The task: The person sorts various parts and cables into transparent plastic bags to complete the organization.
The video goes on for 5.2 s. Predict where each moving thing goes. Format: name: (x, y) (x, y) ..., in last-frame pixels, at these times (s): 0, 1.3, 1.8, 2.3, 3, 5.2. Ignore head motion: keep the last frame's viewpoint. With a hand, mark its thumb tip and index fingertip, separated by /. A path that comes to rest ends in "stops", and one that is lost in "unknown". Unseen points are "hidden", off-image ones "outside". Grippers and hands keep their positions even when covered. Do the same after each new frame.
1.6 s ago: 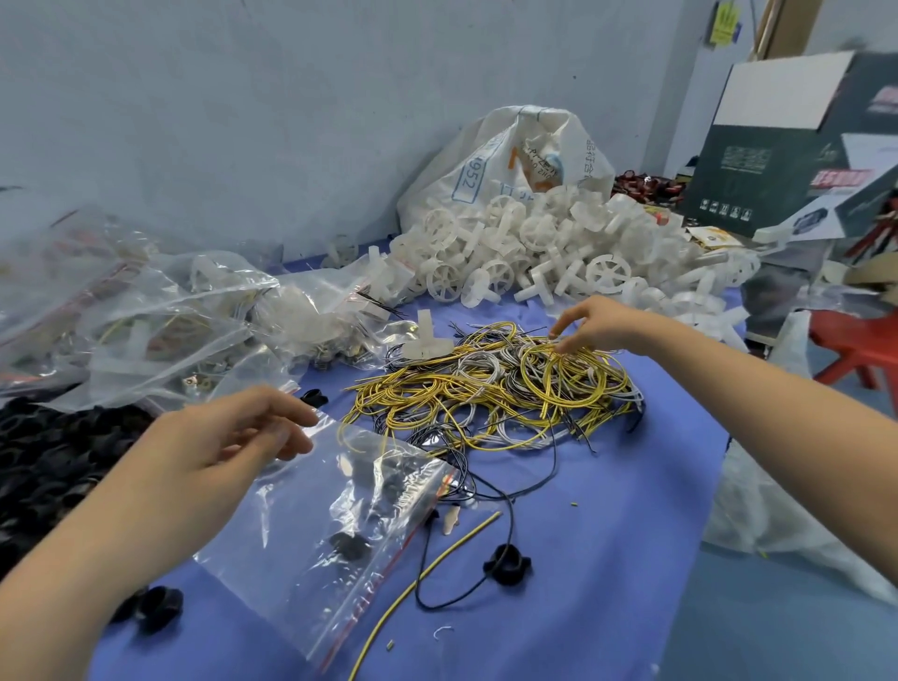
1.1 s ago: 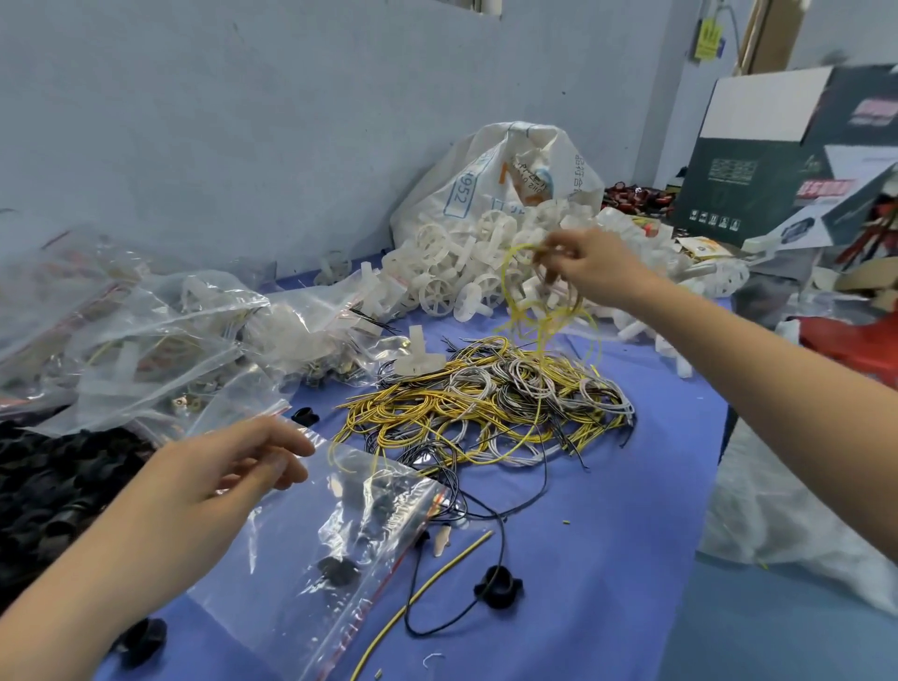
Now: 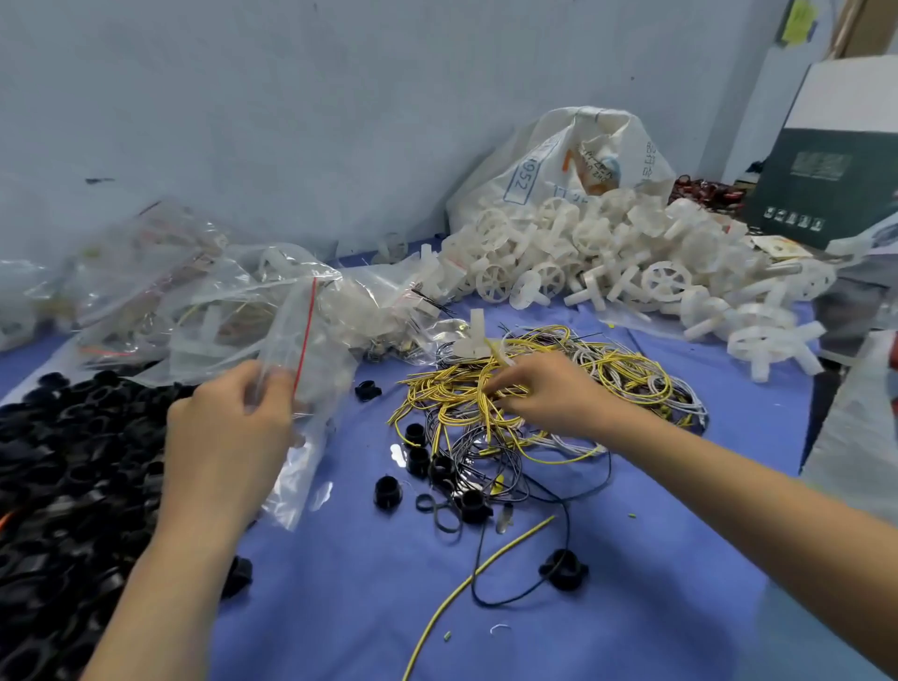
clear zip bag with red seal: (302, 393) (292, 412) (287, 439) (318, 435) (368, 522) (330, 402)
coiled yellow, grey and black cable bundle: (502, 382) (515, 413) (473, 393) (450, 305) (459, 353) (336, 419)
left hand: (284, 360)/(293, 404) (253, 371)/(255, 311) (258, 403)/(293, 336) (336, 419)/(339, 381) (394, 430)/(428, 420) (301, 370)/(337, 305)
right hand: (501, 397)/(478, 389) (491, 408)/(473, 416) (474, 419)/(472, 408) (462, 287)/(439, 270) (377, 329)/(364, 316) (497, 228)/(486, 225)

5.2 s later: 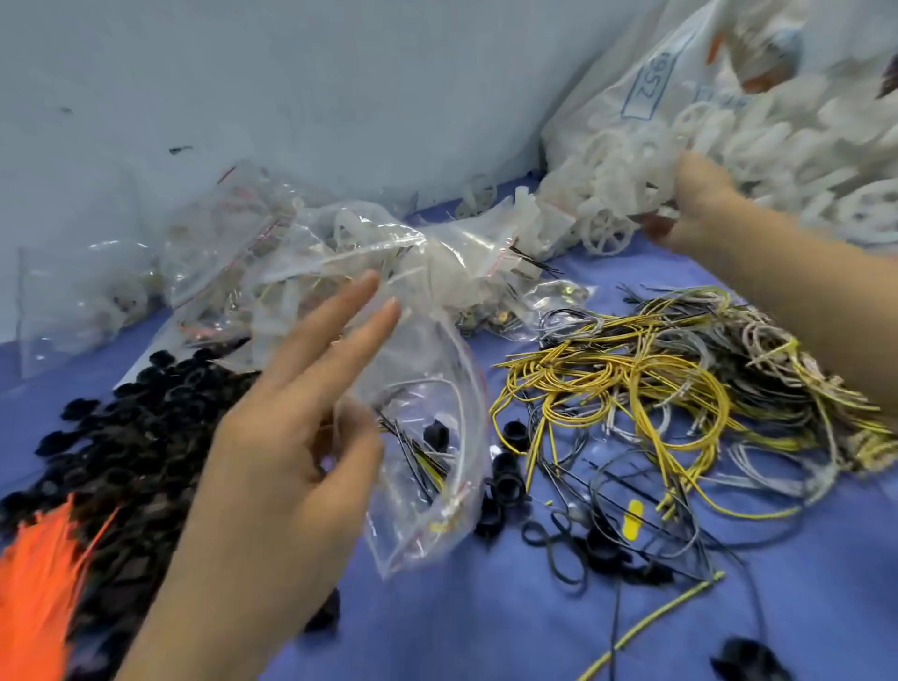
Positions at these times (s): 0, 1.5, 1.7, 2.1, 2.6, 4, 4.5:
clear zip bag with red seal: (418, 442) (458, 467) (400, 456) (254, 510) (254, 490) (346, 457) (367, 458)
coiled yellow, grey and black cable bundle: (428, 477) (451, 567) (377, 575) (190, 668) (199, 635) (293, 591) (326, 518)
white plastic wheel: (648, 175) (431, 346) (417, 530) (264, 618) (270, 593) (347, 545) (374, 573)
small bag of metal hardware: (550, 306) hidden hidden (558, 297) (507, 293) hidden (457, 446)
left hand: (378, 391)/(422, 300) (383, 404)/(397, 279) (241, 386)/(262, 269) (57, 417)/(103, 257) (131, 400)/(147, 288) (317, 519)/(295, 460) (210, 392)/(184, 322)
right hand: (633, 154)/(616, 151) (393, 380)/(425, 281) (577, 113)/(565, 119) (494, 324)/(510, 321) (510, 305)/(523, 310) (406, 271)/(397, 248) (526, 308)/(497, 210)

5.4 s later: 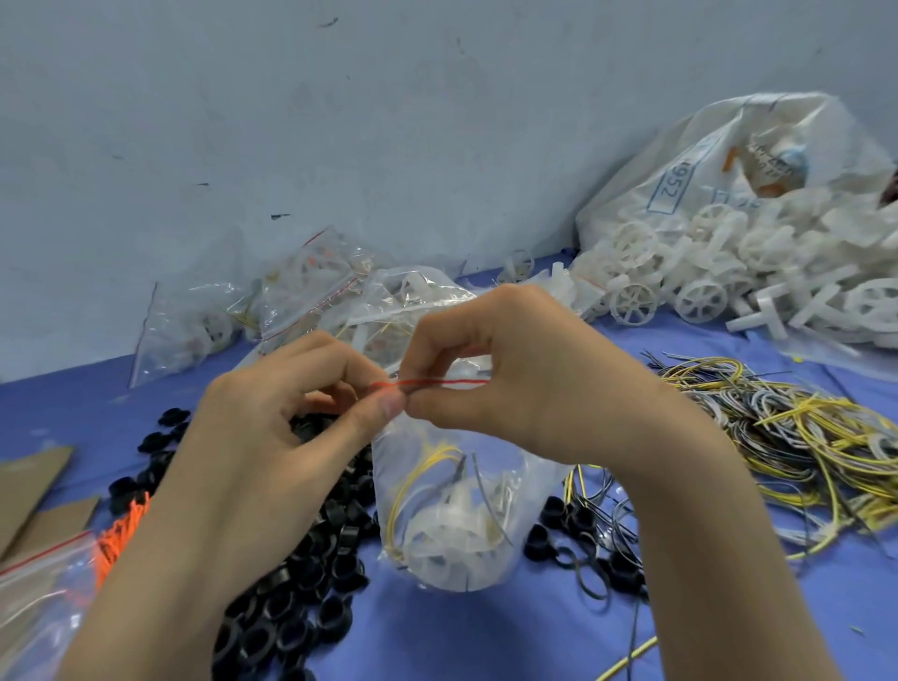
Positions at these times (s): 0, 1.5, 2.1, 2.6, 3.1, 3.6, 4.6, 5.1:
clear zip bag with red seal: (456, 477) (466, 480) (463, 478) (459, 484) (432, 468) (426, 463) (388, 220) (388, 220)
coiled yellow, grey and black cable bundle: (418, 491) (409, 499) (402, 502) (406, 506) (402, 500) (389, 498) hidden hidden
white plastic wheel: (455, 541) (442, 548) (433, 552) (433, 556) (428, 550) (417, 550) hidden hidden
small bag of metal hardware: (512, 491) (516, 497) (510, 497) (508, 503) (488, 491) (465, 491) hidden hidden
empty clear zip bag with red seal: (39, 604) (39, 604) (39, 604) (39, 604) (39, 604) (39, 604) outside hidden
left hand: (400, 399)/(399, 400) (424, 398)/(416, 415) (431, 406)/(433, 412) (439, 402)/(412, 421) (336, 394)/(330, 407) (324, 397)/(273, 424) (110, 573)/(115, 583) unknown
right hand: (397, 409)/(397, 406) (425, 410)/(426, 406) (448, 412)/(461, 407) (449, 423)/(487, 413) (514, 397)/(573, 399) (486, 483)/(446, 414) (468, 284)/(426, 322) unknown

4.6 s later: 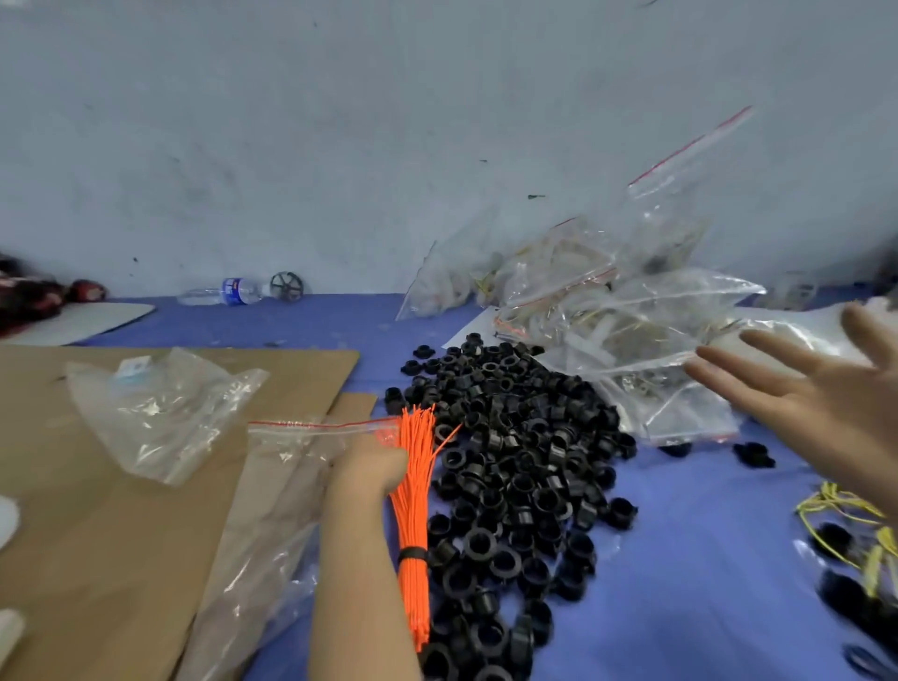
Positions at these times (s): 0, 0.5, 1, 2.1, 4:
empty clear zip bag with red seal: (274, 534) hidden hidden (428, 440) hidden
empty clear plastic bag: (166, 411) (166, 411) hidden (530, 484) hidden

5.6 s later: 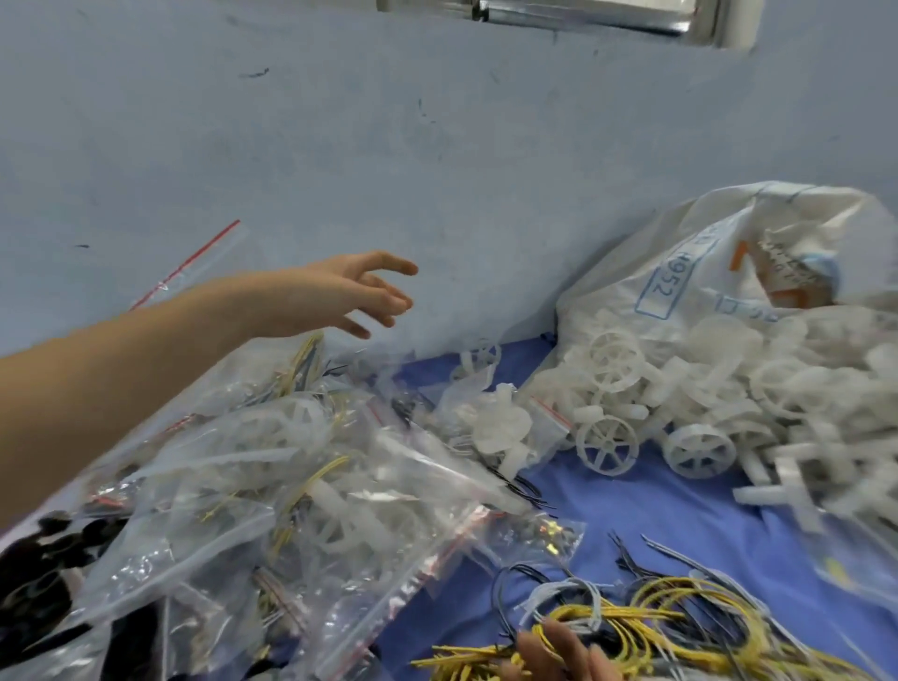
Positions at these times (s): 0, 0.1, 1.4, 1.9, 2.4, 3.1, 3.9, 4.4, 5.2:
clear plastic bag: (849, 569) (849, 569) hidden hidden hidden outside outside outside outside

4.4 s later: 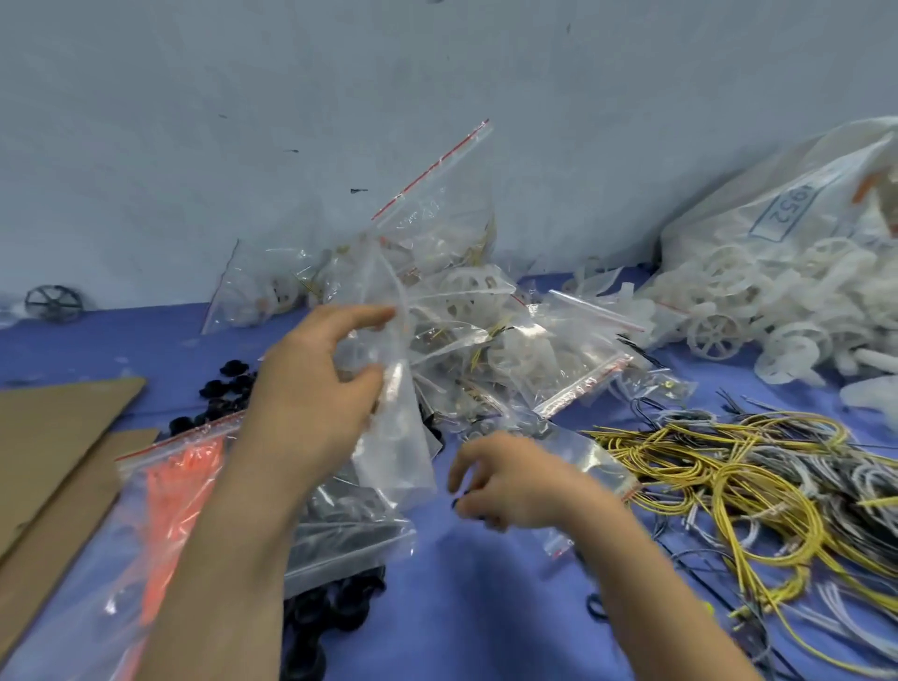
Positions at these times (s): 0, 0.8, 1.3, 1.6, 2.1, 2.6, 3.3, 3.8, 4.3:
clear plastic bag: (386, 379) (461, 398) (444, 392) (472, 405) (509, 445) (523, 428) stops
black plastic cap: (470, 503) (484, 393) (456, 479) (468, 494) (539, 488) hidden hidden hidden hidden
small zip bag of metal parts: (575, 470) (575, 470) (526, 472) (639, 341) (494, 375) (515, 482) (508, 482) (506, 485) (505, 488)
coiled yellow cable: hidden hidden hidden hidden hidden (764, 515) (756, 502) (772, 454) (697, 445)
left hand: (372, 366)/(402, 306) (492, 399)/(468, 302) (423, 393)/(457, 295) (455, 409)/(486, 320) (468, 415)/(528, 381) (455, 397)/(477, 313) (454, 397)/(493, 315) stops
right hand: (461, 503)/(449, 496) (581, 341)/(588, 344) (547, 457)/(549, 464) (652, 299)/(591, 309) (522, 333)/(522, 354) (635, 348)/(595, 331) (729, 482)/(681, 468) (774, 396)/(744, 371) (721, 427)/(687, 420)

